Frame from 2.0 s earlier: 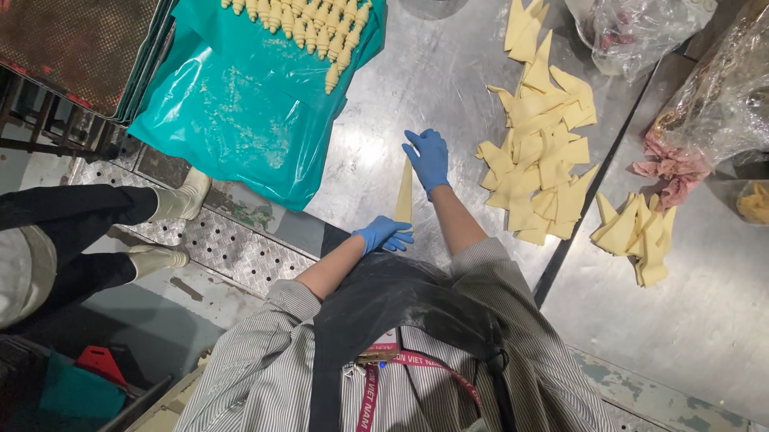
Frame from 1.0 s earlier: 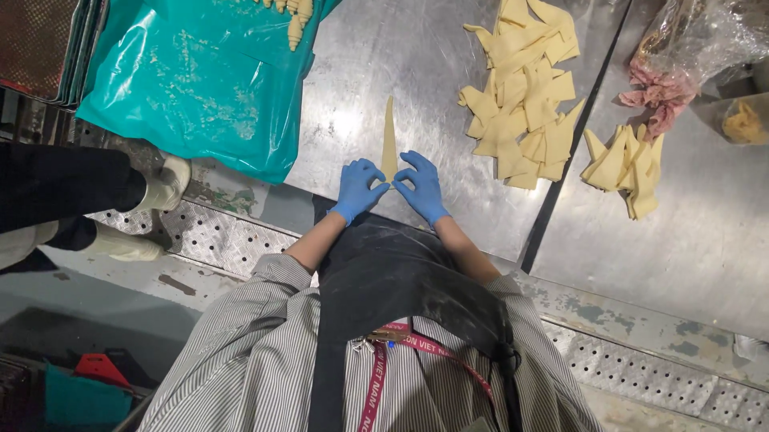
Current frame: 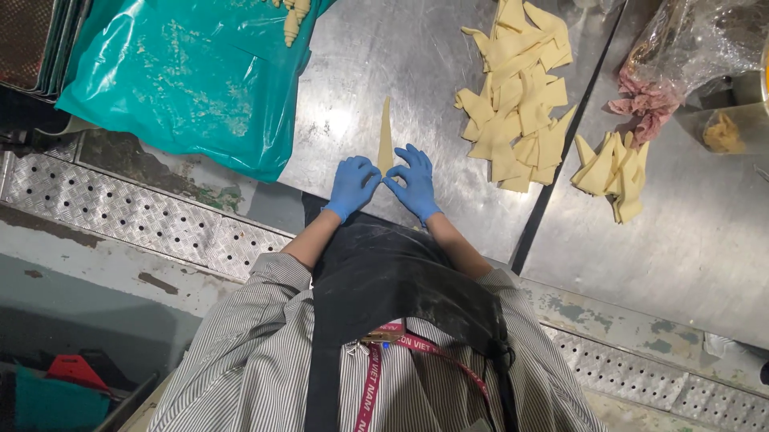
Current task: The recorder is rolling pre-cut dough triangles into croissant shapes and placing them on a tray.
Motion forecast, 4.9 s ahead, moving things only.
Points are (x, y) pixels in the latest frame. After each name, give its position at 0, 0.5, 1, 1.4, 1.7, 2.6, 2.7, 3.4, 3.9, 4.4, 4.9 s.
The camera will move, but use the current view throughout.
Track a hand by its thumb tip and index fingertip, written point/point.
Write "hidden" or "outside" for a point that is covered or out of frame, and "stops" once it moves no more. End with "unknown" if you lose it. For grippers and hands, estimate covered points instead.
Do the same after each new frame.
pale dough triangle (croissant): (386, 149) (384, 147) (385, 146) (384, 149) (384, 139) (444, 152) (451, 155) (428, 140) (356, 80) (274, 20) outside
left hand: (380, 178)/(377, 174) (383, 180)/(379, 174) (380, 168)/(377, 160) (383, 173)/(381, 158) (385, 165)/(388, 148) (423, 142)/(436, 130) (435, 151)/(444, 133) (426, 150)/(428, 121) (356, 99)/(373, 82) (290, 38)/(281, 27) (293, 41)/(277, 18)
right hand: (384, 181)/(389, 177) (387, 173)/(391, 170) (386, 170)/(391, 161) (392, 155)/(393, 153) (401, 147)/(399, 143) (452, 155)/(447, 151) (457, 157)/(454, 154) (441, 155)/(444, 142) (382, 104)/(381, 96) (377, 87)/(373, 100) (431, 143)/(426, 144)

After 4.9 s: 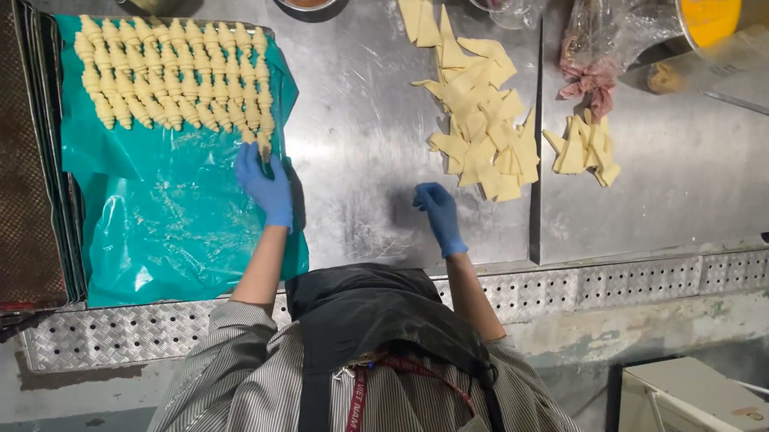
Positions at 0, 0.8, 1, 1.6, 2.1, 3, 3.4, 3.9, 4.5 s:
pale dough triangle (croissant): (249, 137) (265, 163) stops
pale dough triangle (croissant): hidden (449, 150) (447, 170) (415, 222) (403, 217) (385, 216) (386, 222) (388, 217) (386, 209)
left hand: (274, 156)/(255, 144) (360, 215)/(355, 205) (410, 203)/(413, 197) (431, 238)/(430, 232) (414, 238)/(420, 234) (396, 236)/(401, 242) (399, 240)/(406, 252) (391, 250)/(385, 244) (388, 234)/(382, 231)
right hand: (420, 189)/(416, 190) (455, 151)/(459, 150) (444, 166)/(447, 157) (416, 206)/(403, 209) (394, 171)/(388, 169) (373, 165)/(374, 173) (378, 171)/(380, 157) (400, 250)/(398, 240) (394, 232)/(399, 230)

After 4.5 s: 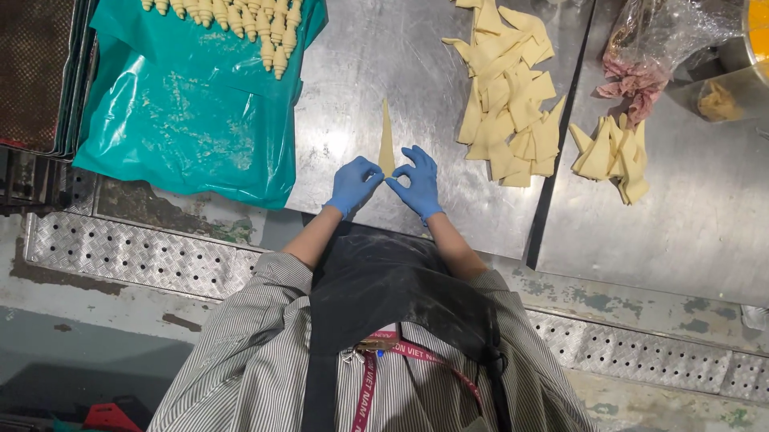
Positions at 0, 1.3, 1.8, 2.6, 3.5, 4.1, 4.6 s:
pale dough triangle (croissant): (387, 149) (388, 145) (387, 146) (414, 148) (546, 213) (566, 215) (562, 217)
left hand: (382, 176)/(377, 173) (383, 162)/(379, 161) (384, 177)/(391, 168) (407, 146)/(409, 133) (550, 212)/(556, 200) (577, 236)/(579, 207) (572, 231)/(574, 203)
right hand: (390, 177)/(395, 176) (387, 162)/(393, 159) (393, 152)/(396, 153) (428, 148)/(420, 147) (553, 230)/(551, 220) (572, 233)/(580, 221) (573, 234)/(580, 222)

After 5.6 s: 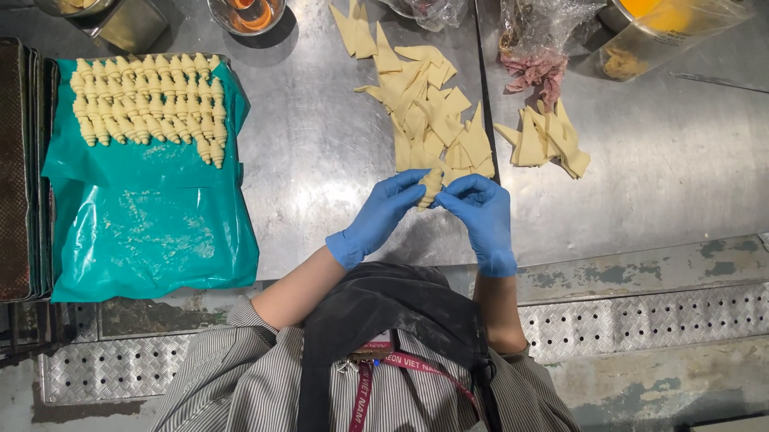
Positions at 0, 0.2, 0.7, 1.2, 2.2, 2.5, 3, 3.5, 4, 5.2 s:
pale dough triangle (croissant): (430, 187) (417, 187) (326, 165) (192, 144) (224, 161) stops
pale dough triangle (croissant): hidden hidden hidden hidden (426, 174) (434, 176) (441, 196) (421, 216) (395, 220) (361, 216)
left hand: (420, 189)/(434, 175) (406, 185)/(423, 173) (333, 166)/(359, 159) (208, 148)/(197, 145) (327, 199)/(329, 213) (335, 205)/(339, 218) (426, 213)/(415, 186) (423, 226)/(428, 219) (392, 239)/(398, 239) (362, 246)/(365, 250)
right hand: (441, 197)/(446, 192) (432, 198)/(438, 191) (362, 173)/(374, 168) (372, 177)/(368, 177) (437, 160)/(442, 154) (425, 159)/(438, 157) (446, 194)/(456, 190) (437, 191)/(444, 195) (391, 210)/(388, 208) (357, 161)/(358, 164)

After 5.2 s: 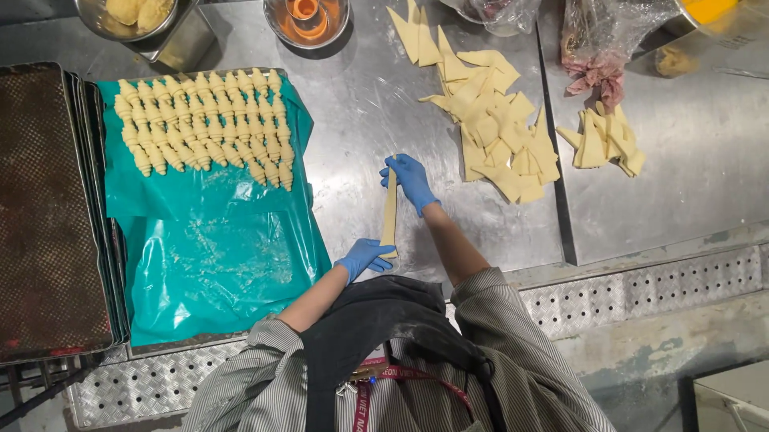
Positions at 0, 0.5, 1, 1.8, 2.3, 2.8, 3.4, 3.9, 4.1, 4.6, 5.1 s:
pale dough triangle (croissant): (389, 216) (388, 216) (382, 212) (383, 211) (382, 209) (383, 205) (381, 203) (383, 198) (382, 200) (385, 201) (391, 202)
left hand: (394, 248)/(393, 250) (390, 238)/(385, 262) (381, 252)/(380, 244) (380, 246)/(380, 241) (380, 242)/(378, 237) (381, 238)/(376, 231) (378, 229)/(374, 226) (379, 220)/(378, 214) (383, 233)/(387, 227) (385, 222)/(385, 208) (386, 194)/(393, 185)
right hand: (388, 159)/(386, 162) (389, 163)/(399, 143) (386, 248)/(387, 239) (385, 247)/(389, 237) (388, 240)/(391, 234) (386, 235)/(389, 221) (385, 231)/(385, 224) (383, 223)/(386, 218) (385, 219)/(386, 215) (402, 208)/(396, 201) (409, 207)/(397, 198)

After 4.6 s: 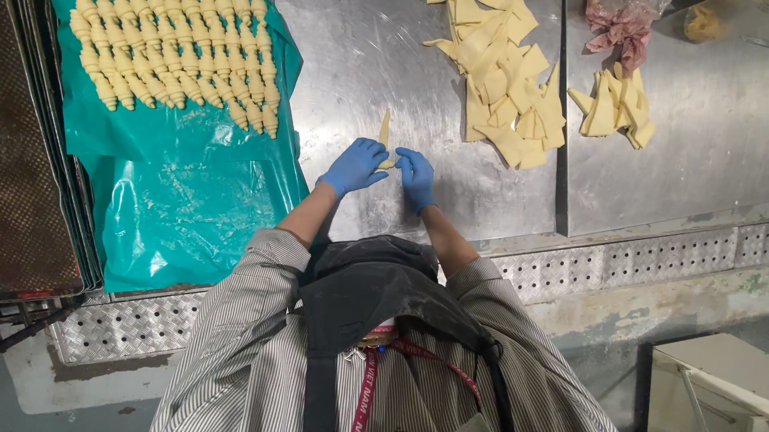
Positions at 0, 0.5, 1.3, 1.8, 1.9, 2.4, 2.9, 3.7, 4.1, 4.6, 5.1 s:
pale dough triangle (croissant): (386, 150) (395, 151) (424, 189) (423, 183) (425, 183) (430, 177) (427, 180) (419, 179) (419, 193) (396, 179) (404, 182)
left hand: (385, 173)/(386, 158) (392, 142)/(399, 133) (426, 202)/(438, 171) (422, 194)/(431, 161) (421, 192)/(431, 160) (435, 200)/(441, 165) (424, 190)/(432, 155) (432, 199)/(439, 163) (433, 213)/(443, 184) (387, 174)/(418, 158) (393, 175)/(422, 161)
right hand: (405, 159)/(398, 151) (414, 158)/(401, 147) (446, 195)/(450, 181) (445, 193)/(453, 177) (446, 194)/(454, 180) (440, 190)/(449, 174) (449, 188)/(449, 174) (429, 194)/(444, 185) (438, 200)/(447, 180) (426, 220)/(440, 208) (409, 206)/(421, 204)

